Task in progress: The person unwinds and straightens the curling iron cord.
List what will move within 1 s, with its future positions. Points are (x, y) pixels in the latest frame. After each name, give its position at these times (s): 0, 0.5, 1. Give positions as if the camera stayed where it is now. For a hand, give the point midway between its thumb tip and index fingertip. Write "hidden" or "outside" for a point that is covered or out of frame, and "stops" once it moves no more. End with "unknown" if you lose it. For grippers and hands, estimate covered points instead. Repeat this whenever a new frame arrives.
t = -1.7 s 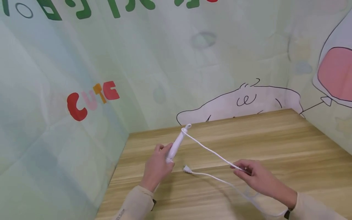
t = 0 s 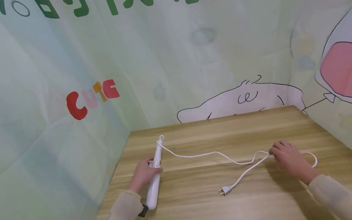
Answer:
white curling iron with power cord: (156, 171) (162, 180) (165, 180)
left hand: (152, 162) (159, 173) (161, 170)

